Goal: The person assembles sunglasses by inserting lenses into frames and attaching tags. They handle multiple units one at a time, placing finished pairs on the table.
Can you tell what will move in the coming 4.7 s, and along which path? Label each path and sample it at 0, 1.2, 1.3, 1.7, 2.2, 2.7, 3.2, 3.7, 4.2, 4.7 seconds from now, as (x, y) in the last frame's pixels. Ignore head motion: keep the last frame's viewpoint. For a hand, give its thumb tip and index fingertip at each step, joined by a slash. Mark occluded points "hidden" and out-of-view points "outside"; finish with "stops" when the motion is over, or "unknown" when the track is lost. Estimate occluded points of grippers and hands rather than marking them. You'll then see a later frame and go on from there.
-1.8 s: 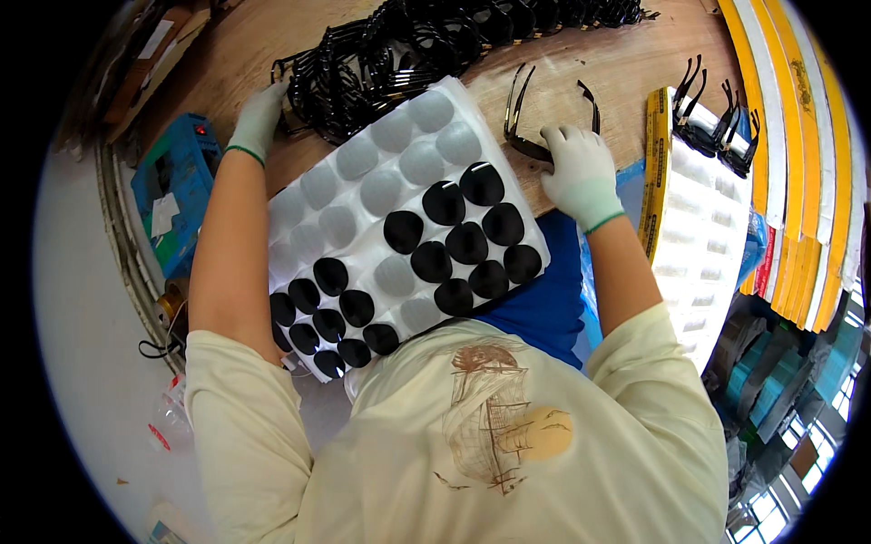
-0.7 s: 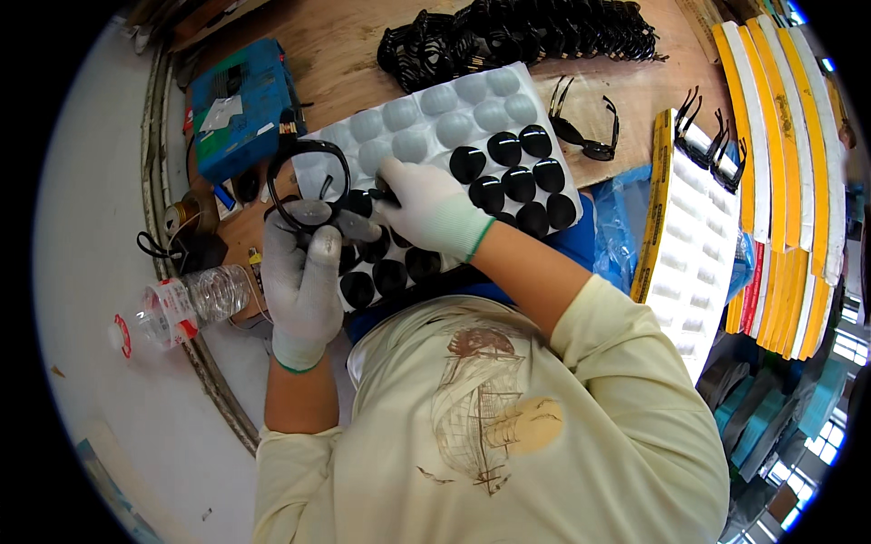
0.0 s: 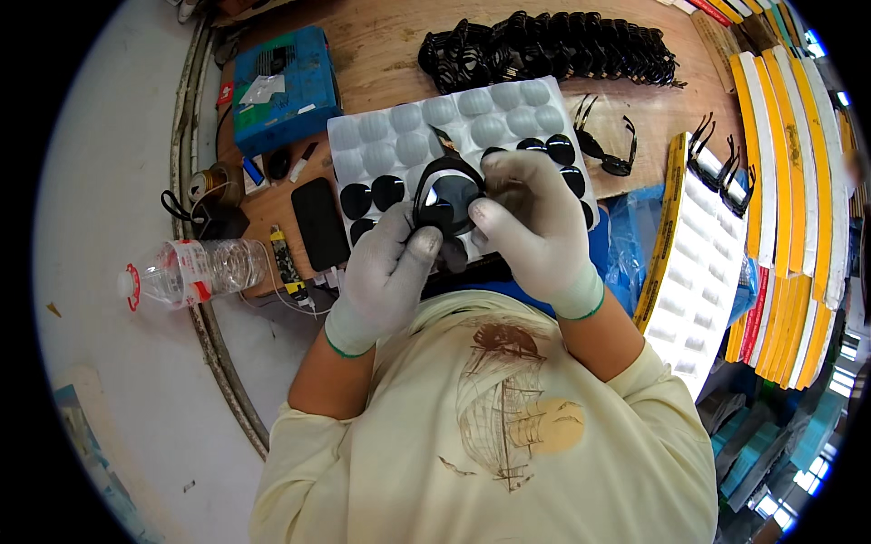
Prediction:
black sunglasses frame with gold trim: (448, 201) (453, 229) (452, 230) (456, 233) (528, 271) (587, 176) (574, 206) (499, 230) (479, 239) (475, 247)
dark sunglass lens: (450, 203) (460, 223) (460, 223) (461, 224) (521, 267) (563, 222) (556, 256) hidden hidden hidden
dark sunglass lens: (494, 158) (494, 158) (494, 158) (494, 158) (494, 158) (488, 161) (472, 200) (490, 236) (478, 242) (476, 249)
left hand: (436, 230)/(445, 226) (426, 255)/(429, 243) (430, 260)/(430, 243) (455, 264)/(433, 203) (505, 299)/(511, 253) (497, 164)/(470, 153) (471, 200)/(458, 179) (466, 237)/(464, 212) (460, 250)/(467, 238) (460, 254)/(455, 257)
right hand: (481, 202)/(471, 174) (471, 240)/(477, 259) (466, 254)/(472, 259) (473, 255)/(477, 257) (535, 284)/(541, 226) (622, 220)/(592, 201) (579, 259)/(567, 184) (516, 271)/(501, 255) (506, 272)/(485, 272) (506, 275)/(490, 283)

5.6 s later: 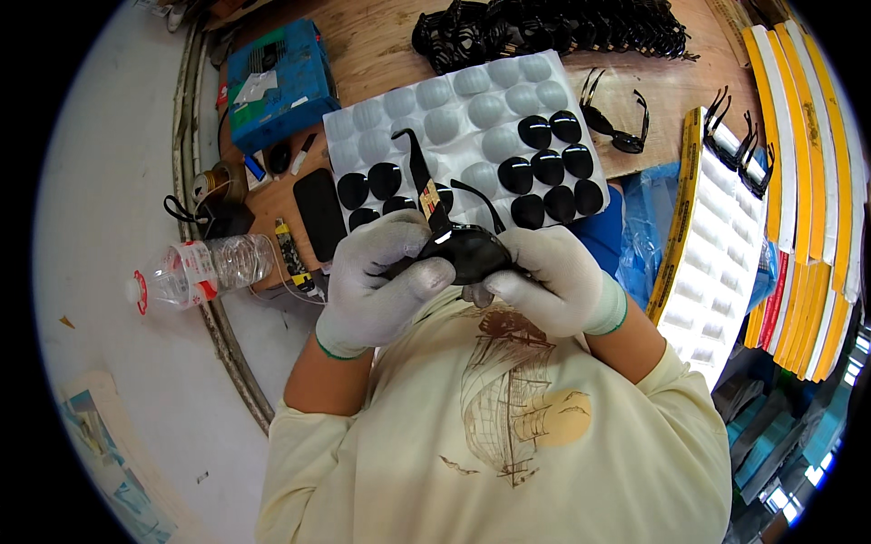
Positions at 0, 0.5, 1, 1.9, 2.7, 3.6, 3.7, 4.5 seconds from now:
black sunglasses frame with gold trim: (463, 248) (464, 234) (470, 227) (461, 228) (457, 233) (467, 211) stops
dark sunglass lens: (465, 253) (466, 237) (471, 228) (459, 225) (457, 232) (466, 201) stops
left hand: (445, 269)/(434, 270) (439, 243)/(441, 254) (445, 240)/(451, 248) (437, 240)/(447, 221) (431, 253)/(446, 243) (444, 238)/(455, 231) stops
right hand: (490, 284)/(485, 275) (488, 269)/(486, 262) (498, 241)/(487, 256) (487, 256)/(473, 254) (492, 246)/(480, 266) (476, 241)/(474, 247) (476, 241)/(475, 246) (495, 267)/(478, 206)

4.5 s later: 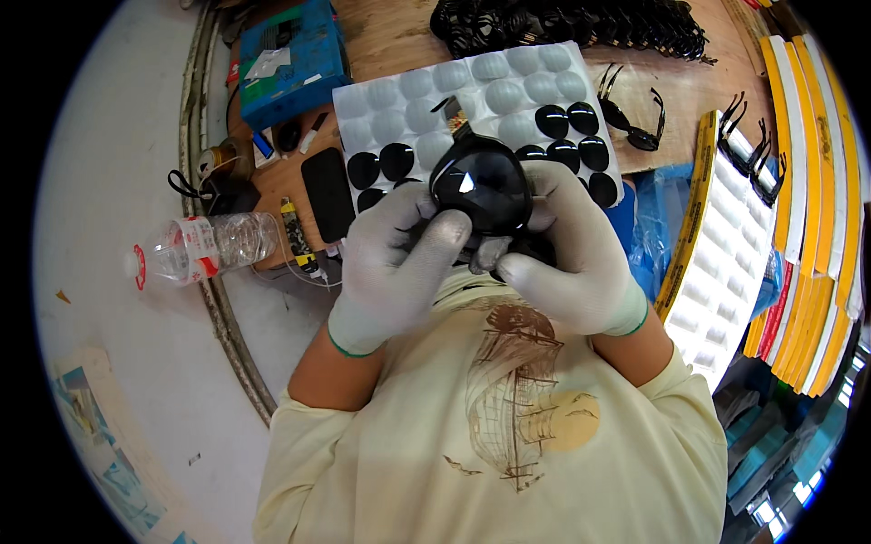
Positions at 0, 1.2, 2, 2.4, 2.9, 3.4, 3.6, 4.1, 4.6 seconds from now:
black sunglasses frame with gold trim: (483, 197) (477, 220) (490, 256) (640, 144) (614, 120) (727, 191) (719, 180) (751, 201) (761, 181)
assembled black sunglasses: (629, 125) (629, 125) (629, 125) (629, 125) (618, 110) (733, 183) (723, 173) (735, 168) (735, 168)
dark sunglass lens: (482, 186) (473, 220) (497, 261) hidden hidden hidden hidden hidden hidden
left hand: (456, 223)/(467, 215) (473, 271)/(440, 240) (489, 304)/(475, 271) (437, 262)/(433, 239) (467, 230)/(470, 215) (516, 230)/(517, 216) (528, 233)/(529, 220) (544, 238)/(542, 226) (439, 262)/(423, 243)
right hand: (510, 253)/(496, 189) (501, 270)/(475, 214) (499, 297)/(473, 277) (638, 150)/(638, 127) (614, 131)/(610, 124) (724, 196)/(726, 176) (719, 187)/(719, 169) (738, 185)/(757, 177) (719, 162)/(753, 160)

